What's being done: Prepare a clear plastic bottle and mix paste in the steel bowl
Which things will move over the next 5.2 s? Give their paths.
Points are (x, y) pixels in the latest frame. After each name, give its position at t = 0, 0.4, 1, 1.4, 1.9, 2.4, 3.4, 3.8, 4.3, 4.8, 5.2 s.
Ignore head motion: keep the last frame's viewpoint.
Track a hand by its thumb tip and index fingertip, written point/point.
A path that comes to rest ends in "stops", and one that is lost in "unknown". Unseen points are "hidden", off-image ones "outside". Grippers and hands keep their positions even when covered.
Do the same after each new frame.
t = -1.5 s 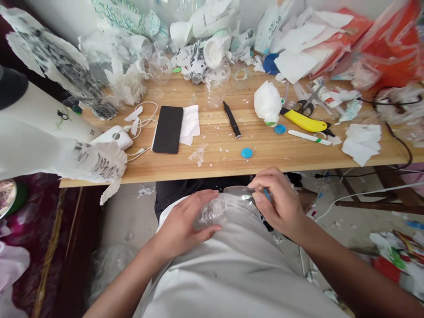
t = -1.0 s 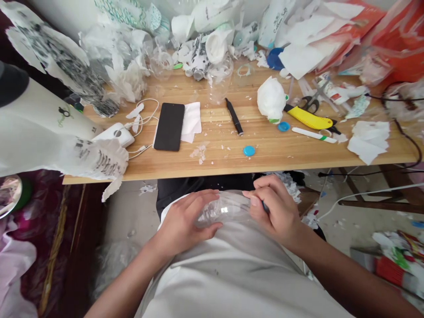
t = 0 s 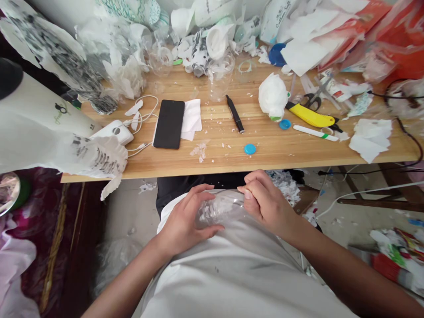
clear plastic bottle with blue neck ring: (224, 208) (219, 212) (222, 222) (226, 234) (237, 253) (240, 255) (239, 239) (236, 235) (234, 230) (227, 207) (227, 205)
left hand: (222, 228)/(215, 199) (215, 233)/(215, 198) (216, 253)/(215, 210) (223, 261)/(220, 211) (229, 273)/(227, 224) (231, 275)/(232, 228) (234, 263)/(231, 219) (233, 254)/(230, 216) (234, 247)/(227, 209) (233, 221)/(225, 191) (231, 225)/(225, 192)
right hand: (246, 192)/(244, 197) (247, 202)/(240, 206) (250, 207)/(245, 211) (243, 256)/(236, 211) (259, 281)/(253, 246) (258, 276)/(252, 245) (251, 265)/(238, 221) (251, 255)/(235, 217) (248, 242)/(233, 210) (247, 218)/(227, 196) (247, 217)/(222, 202)

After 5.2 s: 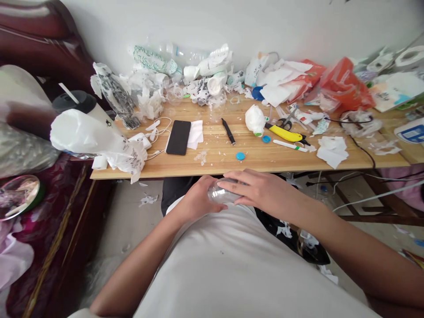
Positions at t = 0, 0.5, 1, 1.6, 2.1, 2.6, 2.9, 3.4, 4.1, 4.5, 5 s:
clear plastic bottle with blue neck ring: (223, 192) (221, 191) (221, 192) (220, 190) (220, 190) (219, 192) (216, 191) (216, 198) (219, 199) (219, 192) (226, 186)
left hand: (226, 208)/(222, 183) (226, 207)/(219, 187) (226, 208)/(222, 186) (225, 205)/(219, 184) (226, 206)/(216, 183) (227, 203)/(215, 184) (223, 204)/(217, 186) (211, 188)/(216, 182) (215, 190)/(216, 191) (225, 207)/(218, 181) (234, 199)/(228, 177)
right hand: (237, 200)/(219, 186) (236, 198)/(216, 185) (236, 198)/(216, 185) (232, 198)/(214, 184) (232, 196)/(215, 183) (232, 197)/(216, 182) (230, 197)/(216, 181) (233, 202)/(219, 185) (234, 203)/(222, 188) (232, 201)/(220, 186) (237, 175)/(230, 177)

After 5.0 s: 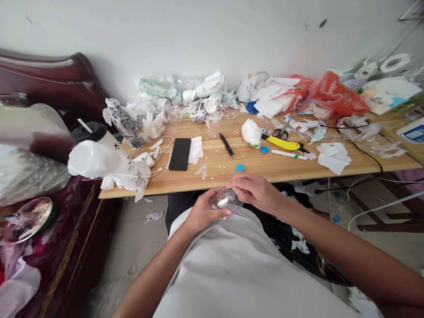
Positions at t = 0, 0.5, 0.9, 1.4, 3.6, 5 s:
clear plastic bottle with blue neck ring: (226, 200) (222, 200) (215, 192) (219, 199) (223, 218) (235, 223)
left hand: (234, 213)/(228, 191) (228, 205)/(227, 192) (208, 186)/(220, 186) (213, 189)/(225, 194) (232, 241)/(231, 206) (238, 251)/(240, 216)
right hand: (235, 189)/(229, 191) (233, 183)/(229, 188) (225, 175)/(220, 158) (224, 176)/(226, 179) (256, 228)/(261, 239) (262, 223)/(246, 220)

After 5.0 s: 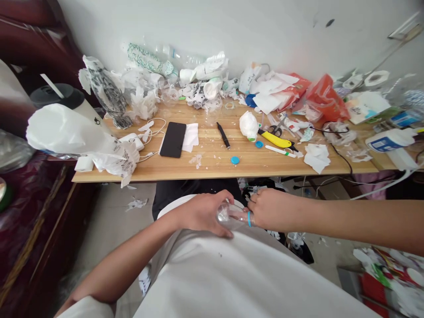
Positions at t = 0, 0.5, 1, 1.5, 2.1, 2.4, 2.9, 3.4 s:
clear plastic bottle with blue neck ring: (229, 213) (229, 218) (228, 221) (228, 219) (225, 219) (214, 190) (187, 183) (185, 175)
left hand: (232, 240)/(235, 206) (234, 244)/(238, 210) (233, 243)/(235, 208) (234, 243)/(237, 209) (230, 242)/(235, 210) (222, 207)/(216, 176) (195, 190)/(186, 170) (187, 179)/(185, 164)
right hand: (253, 214)/(238, 210) (253, 215)/(249, 216) (255, 216)/(250, 217) (252, 214)/(234, 211) (249, 217)/(235, 215) (266, 185)/(254, 186) (248, 151)/(249, 161) (223, 142)/(226, 139)

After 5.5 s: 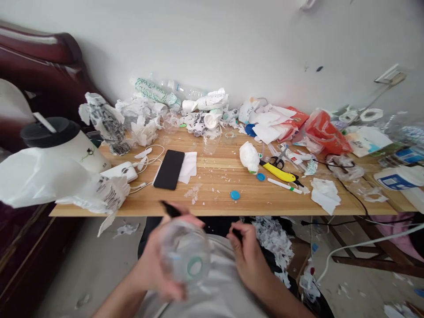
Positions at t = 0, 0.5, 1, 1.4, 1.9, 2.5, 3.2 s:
clear plastic bottle with blue neck ring: (184, 254) (214, 276) (216, 273) (222, 286) (203, 252) (202, 250) (209, 253)
black pen-shaped craft knife: (172, 211) (214, 234) (213, 238) (212, 244) (260, 215) (282, 249) (243, 261)
left hand: (195, 292)/(202, 229) (207, 308)/(216, 258) (209, 303)/(218, 254) outside/(223, 272) (209, 288)/(210, 237) (208, 282)/(207, 233) (208, 284)/(216, 244)
right hand: (234, 231)/(233, 227) (230, 227)/(221, 223) (221, 240)/(211, 237) (224, 247)/(211, 251) (277, 228)/(267, 218) (286, 255)/(279, 242) (259, 274)/(242, 264)

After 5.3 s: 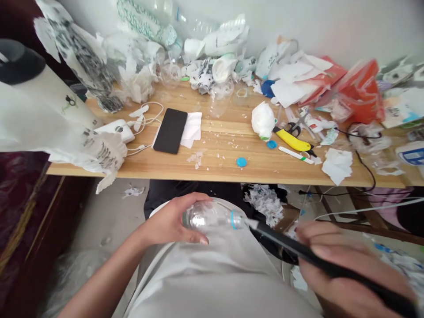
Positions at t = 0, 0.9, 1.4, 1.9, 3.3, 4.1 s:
clear plastic bottle with blue neck ring: (209, 218) (180, 182) (199, 187) (202, 209) (213, 228) (216, 246)
left hand: (206, 244)/(210, 201) (160, 169)/(187, 165) (167, 193)/(170, 186) (193, 223)/(200, 220) (192, 258)/(211, 236) (186, 287)/(213, 265)

